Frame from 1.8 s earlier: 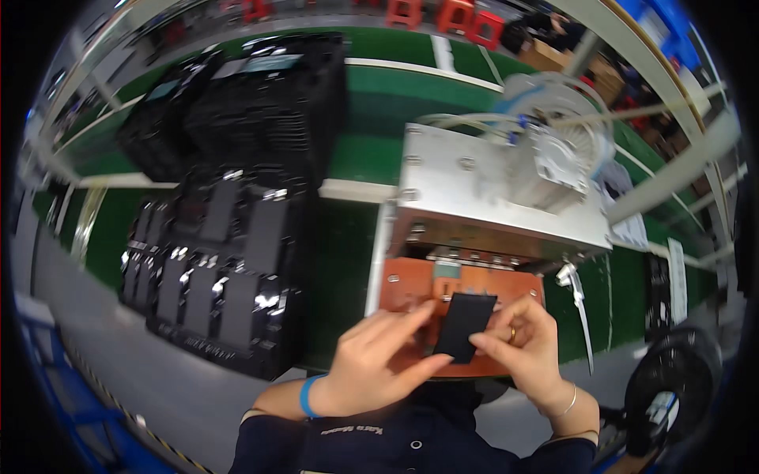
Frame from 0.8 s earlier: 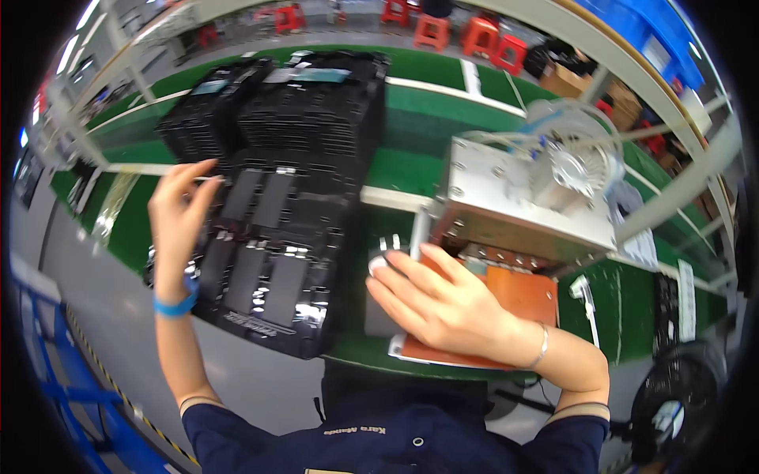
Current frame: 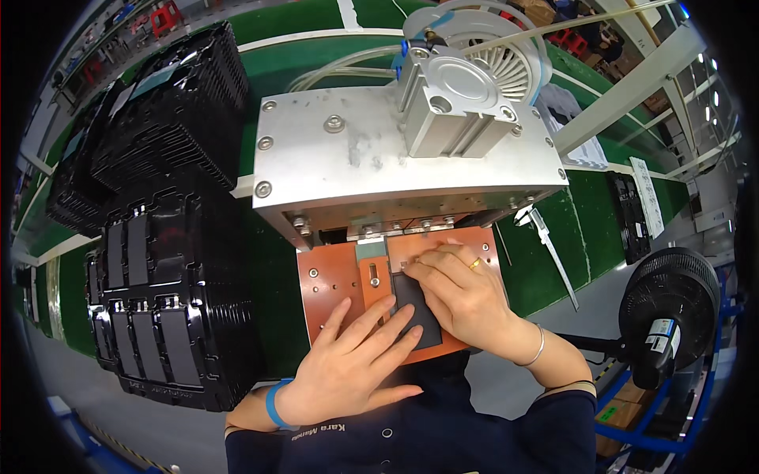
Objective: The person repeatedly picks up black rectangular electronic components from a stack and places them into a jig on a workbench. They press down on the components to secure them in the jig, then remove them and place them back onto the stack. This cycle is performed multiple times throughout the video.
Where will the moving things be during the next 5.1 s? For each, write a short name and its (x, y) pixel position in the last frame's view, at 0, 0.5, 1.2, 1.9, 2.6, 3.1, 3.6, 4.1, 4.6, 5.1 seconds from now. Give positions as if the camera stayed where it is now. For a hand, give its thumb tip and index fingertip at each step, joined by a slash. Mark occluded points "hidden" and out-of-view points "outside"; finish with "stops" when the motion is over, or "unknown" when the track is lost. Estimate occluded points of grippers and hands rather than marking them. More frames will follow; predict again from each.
black rectangular battery cell: (416, 310) (413, 311) (406, 277) (416, 314) (416, 274) (240, 319) (165, 245) stops
black rectangular battery cell: (138, 250) (138, 250) (138, 250) (138, 250) (138, 250) (138, 250) (147, 246) (151, 233) (185, 212) (182, 214)
black rectangular battery cell: (148, 346) (148, 346) (148, 346) (148, 346) (148, 346) (148, 346) (148, 346) (153, 359) (264, 357) (441, 319)
left hand: (416, 390)/(412, 334) (412, 392)/(409, 334) (415, 379)/(400, 306) (418, 391)/(403, 322) (396, 350)/(400, 311) (234, 366)/(219, 343) (154, 237)/(135, 215) (165, 231)/(149, 221) (188, 194)/(173, 218) (234, 397)/(215, 405)
right hand: (428, 282)/(411, 265) (424, 292)/(408, 264) (424, 322)/(421, 293) (428, 330)/(425, 301) (434, 291)/(444, 262) (391, 380)/(393, 354) (277, 367)/(267, 354) (177, 341)/(171, 332) (170, 341)/(165, 331) (452, 325)/(438, 314)

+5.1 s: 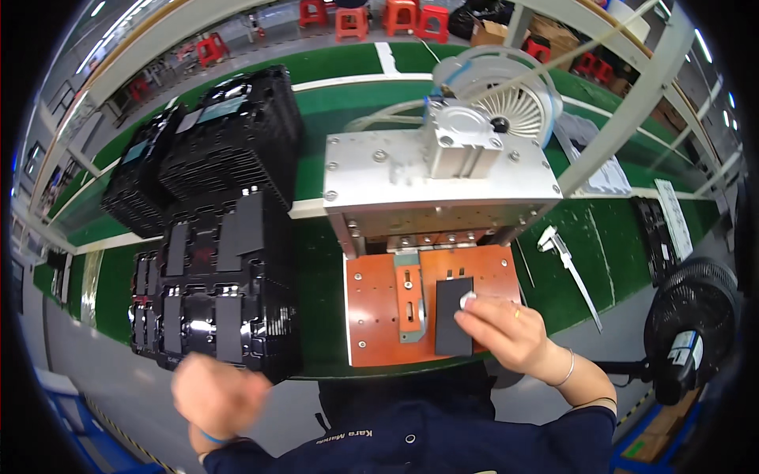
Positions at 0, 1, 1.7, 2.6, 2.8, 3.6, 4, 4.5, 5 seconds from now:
black rectangular battery cell: (249, 223) (249, 223) (249, 223) (249, 223) (249, 223) (238, 229) (259, 229) (447, 309) (436, 310)
black rectangular battery cell: (454, 316) (437, 312) (431, 289) (431, 309) (435, 293) (176, 255) (207, 243) (197, 249) (197, 249)
left hand: (269, 370)/(249, 377) (433, 390)/(432, 338) (410, 380)/(410, 325) (411, 379)/(412, 339) (411, 373)/(413, 334) (174, 269)/(163, 240) (203, 252)/(193, 227) (204, 279)/(187, 245) (433, 389)/(433, 334)
right hand: (468, 329)/(455, 317) (443, 300)/(426, 280) (443, 331)/(440, 301) (443, 340)/(435, 310) (469, 315)/(467, 273) (276, 271)/(241, 245) (270, 260)/(249, 237) (469, 327)/(455, 309) (450, 295)/(436, 278)

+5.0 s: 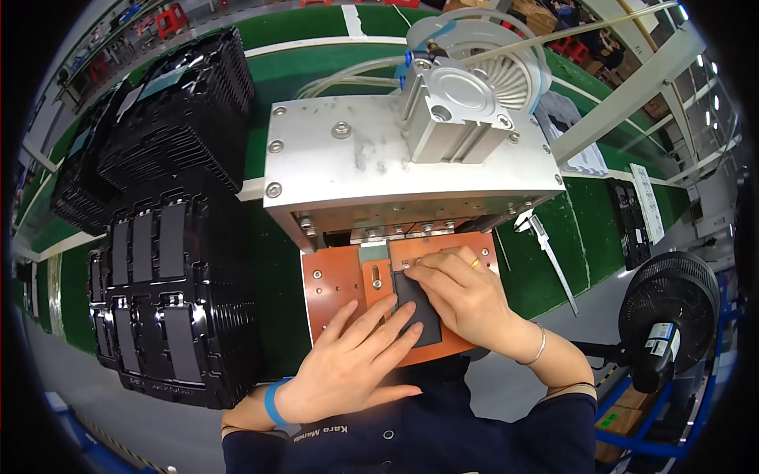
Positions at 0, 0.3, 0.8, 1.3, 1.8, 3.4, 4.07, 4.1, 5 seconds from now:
black rectangular battery cell: (417, 308) (415, 310) (414, 309) (414, 306) (410, 280) (139, 341) (151, 344) stops
black rectangular battery cell: (125, 338) (125, 338) (125, 338) (125, 338) (125, 338) hidden (130, 335) (129, 333) (184, 244)
black rectangular battery cell: (181, 344) (181, 344) (181, 344) (181, 344) (181, 344) (181, 344) (188, 345) (187, 346) (417, 306)
left hand: (415, 390)/(413, 332) (414, 390)/(409, 335) (414, 389)/(409, 333) (401, 394)/(398, 331) (413, 378)/(404, 312) (146, 342)/(120, 320) (143, 335)/(122, 346) (141, 336)/(121, 347) (191, 280)/(160, 265)
right hand: (430, 287)/(415, 269) (427, 284)/(413, 262) (433, 288)/(413, 269) (423, 347)/(421, 313) (422, 327)/(420, 295) (230, 332)/(218, 322) (205, 327)/(201, 316) (206, 330)/(199, 318) (437, 285)/(428, 270)

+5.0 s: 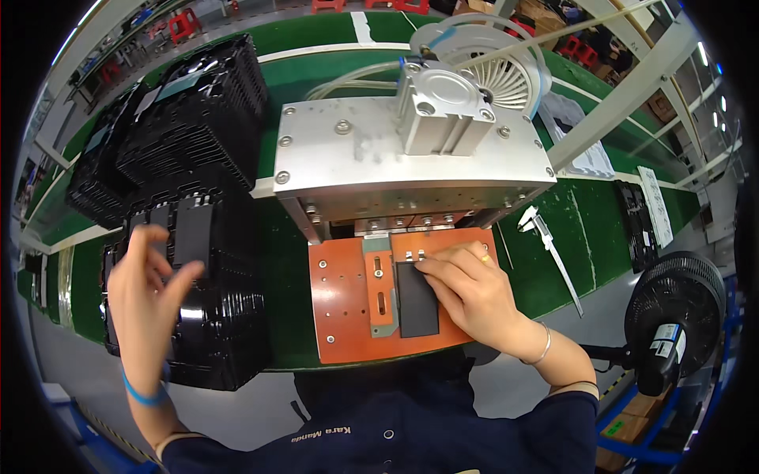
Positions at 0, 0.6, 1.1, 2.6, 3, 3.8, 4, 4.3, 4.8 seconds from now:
black rectangular battery cell: (197, 233) (197, 233) (197, 233) (197, 233) (197, 233) (203, 231) (206, 232) (316, 308) (416, 293)
black rectangular battery cell: (417, 299) (416, 306) (415, 303) (415, 288) (418, 272) (143, 320) (143, 319) (136, 325) (136, 325)
left hand: (202, 269)/(173, 254) (416, 388)/(419, 326) (398, 389)/(396, 327) (409, 366)/(406, 315) (402, 346)/(403, 302) (133, 320)/(126, 307) (135, 321)/(135, 307) (131, 360)/(123, 340) (416, 379)/(421, 327)
right hand: (438, 280)/(429, 265) (428, 284)/(411, 264) (424, 345)/(424, 311) (425, 332)/(416, 300) (437, 285)/(444, 262) (217, 244)/(194, 231) (226, 245)/(209, 230) (345, 319)/(314, 295) (439, 282)/(424, 266)

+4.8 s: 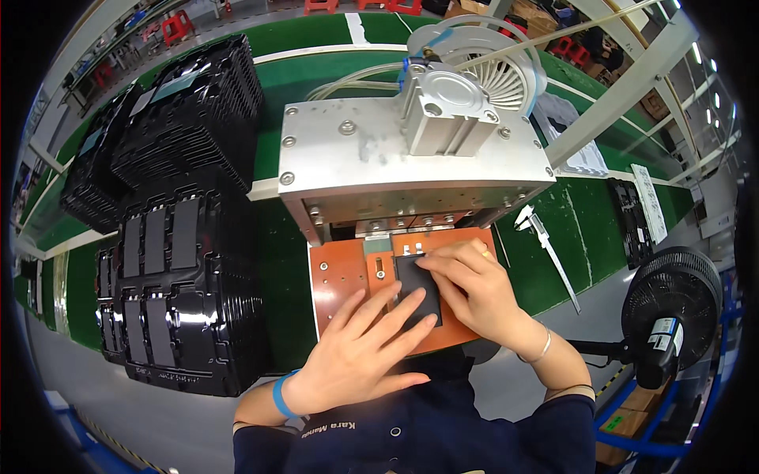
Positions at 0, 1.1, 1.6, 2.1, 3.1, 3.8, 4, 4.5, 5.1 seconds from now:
black rectangular battery cell: (419, 292) (416, 293) (413, 276) (415, 301) (411, 291) (448, 299) (403, 375) (361, 324) (356, 315)
silver digital caliper: (547, 244) (547, 244) (547, 244) (547, 244) (547, 244) (547, 244) (547, 244) (540, 242) (519, 264)
left hand: (420, 377)/(423, 325) (417, 385)/(411, 316) (424, 377)/(414, 308) (426, 383)/(415, 314) (422, 377)/(412, 316) (376, 346)/(390, 338) (380, 354)/(399, 351) (366, 317)/(358, 308) (361, 309)/(360, 307)
right hand: (439, 280)/(425, 265) (430, 336)/(428, 302) (429, 322)/(426, 291) (430, 325)/(427, 294) (432, 328)/(421, 296) (456, 308)/(475, 288) (444, 389)/(440, 393) (539, 256)/(546, 243) (512, 286)/(535, 246)

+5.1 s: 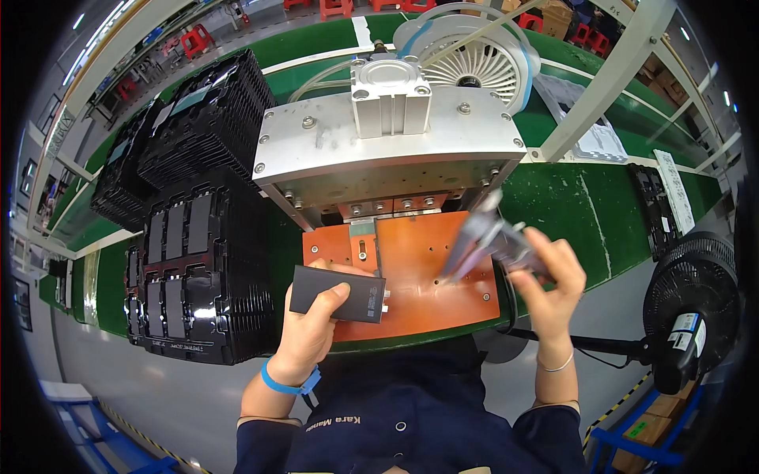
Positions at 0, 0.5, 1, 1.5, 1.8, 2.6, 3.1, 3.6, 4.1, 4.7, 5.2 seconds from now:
black rectangular battery cell: (155, 236) (155, 236) (155, 236) (155, 236) (155, 236) (155, 236) (155, 236) (155, 236) (96, 259) (134, 265) (138, 269)
black rectangular battery cell: (199, 223) (199, 223) (199, 223) (199, 223) (199, 223) (199, 223) (199, 223) (199, 223) (129, 250) (160, 252) (168, 257)
black rectangular battery cell: (174, 307) (174, 307) (174, 307) (174, 307) (174, 307) (174, 307) (174, 307) (174, 307) (113, 318) (151, 308) (157, 314)
black rectangular battery cell: (338, 294) (336, 296) (334, 297) (333, 295) (334, 294) (199, 303) (207, 308) (207, 308) (134, 315) (167, 303) (174, 310)
black rectangular battery cell: (174, 230) (174, 230) (174, 230) (174, 230) (174, 230) (174, 230) (174, 230) (174, 230) (112, 255) (147, 259) (153, 264)
black rectangular battery cell: (153, 307) (153, 307) (153, 307) (153, 307) (153, 307) (153, 307) (153, 307) (153, 307) (98, 319) (137, 311) (143, 316)
silver digital caliper: (504, 246) (462, 266) (462, 266) (457, 280) (456, 277) (577, 230) (568, 234) (562, 232) stops
black plastic six-slot tray: (174, 267) (174, 267) (174, 267) (174, 267) (174, 267) (174, 267) (174, 267) (175, 264) (113, 285) (149, 282) (155, 288)
left hand: (343, 288)/(344, 287) (341, 290)/(340, 289) (340, 289)/(354, 285) (338, 290)/(345, 282) (337, 287)/(339, 283) (206, 317)/(205, 292) (153, 306)/(140, 297) (139, 305)/(137, 297) (91, 322)/(91, 309) (132, 312)/(126, 307) (130, 321)/(122, 315)
right hand: (506, 272)/(528, 229) (458, 288)/(473, 246) (455, 290)/(473, 247) (452, 301)/(469, 259) (452, 298)/(468, 256) (569, 229)/(580, 216) (560, 231)/(570, 223) (555, 232)/(566, 214) (562, 231)/(569, 217) (557, 226)/(568, 219) (572, 220)/(579, 208)

